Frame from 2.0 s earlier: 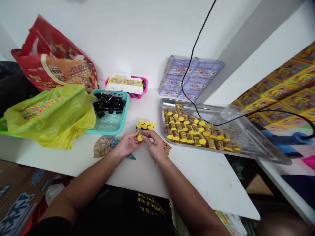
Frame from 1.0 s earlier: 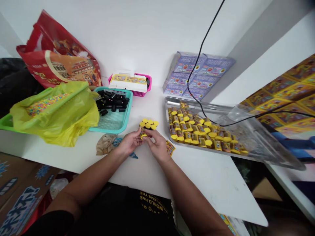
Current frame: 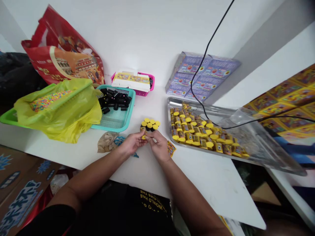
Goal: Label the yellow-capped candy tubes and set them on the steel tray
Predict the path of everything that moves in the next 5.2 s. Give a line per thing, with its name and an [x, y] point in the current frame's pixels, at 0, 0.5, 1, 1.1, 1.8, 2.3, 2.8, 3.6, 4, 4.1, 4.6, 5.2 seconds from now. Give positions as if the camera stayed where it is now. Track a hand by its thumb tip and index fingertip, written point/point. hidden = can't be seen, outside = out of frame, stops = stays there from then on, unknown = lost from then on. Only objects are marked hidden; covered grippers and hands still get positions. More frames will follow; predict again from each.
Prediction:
right hand: [147, 136]/[146, 136] [147, 137]/[144, 131] [147, 137]/[144, 135] [147, 137]/[145, 134] [146, 137]/[148, 127] [146, 137]/[143, 134] [147, 136]/[146, 131] [149, 136]/[146, 136] [148, 136]/[147, 132] [148, 136]/[147, 133] [150, 135]/[147, 131] [154, 132]/[151, 131]

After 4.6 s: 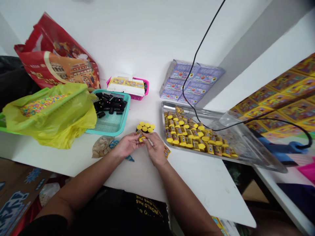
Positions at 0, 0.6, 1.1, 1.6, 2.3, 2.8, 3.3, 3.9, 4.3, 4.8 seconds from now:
yellow-capped candy tube: [142, 138] [141, 138] [141, 139] [141, 141] [140, 137] [140, 139] [175, 130] [231, 150] [233, 151] [235, 153]
left hand: [140, 134]/[141, 134] [140, 134]/[141, 135] [142, 135]/[140, 134] [143, 136]/[141, 136] [143, 138]/[142, 134] [142, 134]/[140, 133] [145, 135]/[144, 137] [147, 139]/[143, 142] [143, 138]/[136, 141] [135, 151]/[132, 147]
right hand: [144, 139]/[142, 134] [148, 135]/[146, 135] [143, 139]/[143, 136] [145, 139]/[145, 139] [143, 140]/[144, 137] [142, 138]/[141, 139] [170, 129]/[172, 129] [238, 148]/[241, 150] [217, 138]/[216, 141] [166, 145]/[166, 149]

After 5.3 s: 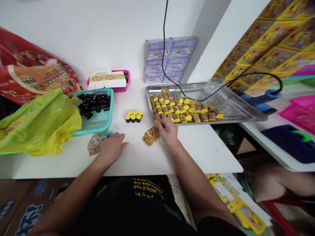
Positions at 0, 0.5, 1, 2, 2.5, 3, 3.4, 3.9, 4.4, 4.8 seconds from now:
yellow-capped candy tube: [138, 118] [138, 118] [138, 118] [138, 118] [139, 118] [142, 124] stops
yellow printed label sleeve: hidden [148, 134] [146, 131] [134, 126] [133, 126] [136, 128] [137, 131] stops
left hand: [128, 142]/[125, 139] [147, 137]/[140, 136] [148, 133]/[144, 137] [138, 127]/[133, 129] [137, 126]/[133, 128] [140, 129]/[137, 130] [139, 129]/[139, 130] [137, 125]/[138, 128] [137, 124]/[138, 128] [139, 126]/[140, 128]
right hand: [157, 122]/[159, 126] [155, 123]/[158, 128] [148, 133]/[147, 129] [139, 119]/[139, 116] [140, 117]/[142, 116] [141, 120]/[146, 119] [139, 120]/[146, 120] stops

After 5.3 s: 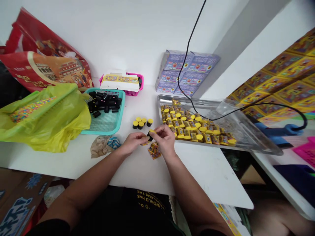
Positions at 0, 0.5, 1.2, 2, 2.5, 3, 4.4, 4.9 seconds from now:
yellow-capped candy tube: [151, 135] [150, 135] [144, 136] [145, 134] [146, 134] [141, 133] stops
yellow printed label sleeve: [145, 142] [145, 142] [141, 140] [142, 138] [143, 134] [140, 132] stops
left hand: [149, 137]/[148, 139] [148, 135]/[148, 140] [145, 131]/[145, 137] [143, 130]/[143, 134] [140, 127]/[145, 133] [139, 128]/[140, 130] [141, 129]/[142, 129] [140, 129]/[143, 130]
right hand: [151, 132]/[157, 133] [151, 131]/[157, 133] [145, 137]/[150, 136] [143, 137]/[142, 129] stops

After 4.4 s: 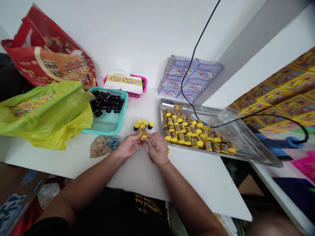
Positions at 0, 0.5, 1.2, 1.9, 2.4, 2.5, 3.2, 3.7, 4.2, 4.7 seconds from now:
yellow-capped candy tube: [144, 135] [144, 135] [143, 135] [143, 136] [144, 134] [144, 133] [142, 135] [141, 133] [183, 114] hidden
yellow printed label sleeve: [143, 133] [143, 133] [142, 134] [143, 134] [144, 132] [144, 132] [142, 133] [140, 133] [183, 114] hidden
left hand: [142, 132]/[144, 132] [142, 131]/[145, 132] [143, 131]/[147, 134] [142, 131]/[144, 134] [143, 132]/[146, 132] [143, 132]/[146, 133] [143, 131]/[145, 133] [146, 133]/[143, 130] [145, 133]/[143, 137] [149, 141]/[141, 143]
right hand: [146, 138]/[143, 133] [145, 139]/[144, 133] [146, 139]/[142, 136] [147, 138]/[144, 135] [147, 138]/[146, 133] [147, 138]/[145, 134] [146, 137]/[143, 133] [144, 139]/[143, 136] [180, 115]/[183, 114] [181, 124]/[183, 127]

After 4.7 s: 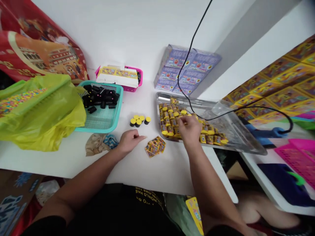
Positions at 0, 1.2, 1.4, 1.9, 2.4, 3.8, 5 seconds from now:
yellow-capped candy tube: [147, 121] [147, 121] [147, 121] [147, 121] [152, 118] [152, 138] [156, 134]
yellow printed label sleeve: hidden [155, 146] [154, 145] [144, 137] [142, 134] [147, 134] [149, 136]
left hand: [145, 136]/[138, 139] [152, 144]/[148, 145] [152, 144]/[149, 146] [145, 132]/[145, 136] [146, 132]/[143, 133] [149, 131]/[147, 136] [152, 137]/[150, 136]
right hand: [177, 118]/[178, 120] [163, 148]/[163, 150] [159, 148]/[159, 143] [152, 126]/[153, 122] [150, 120]/[152, 117] [151, 139]/[153, 136] [155, 134]/[157, 132]

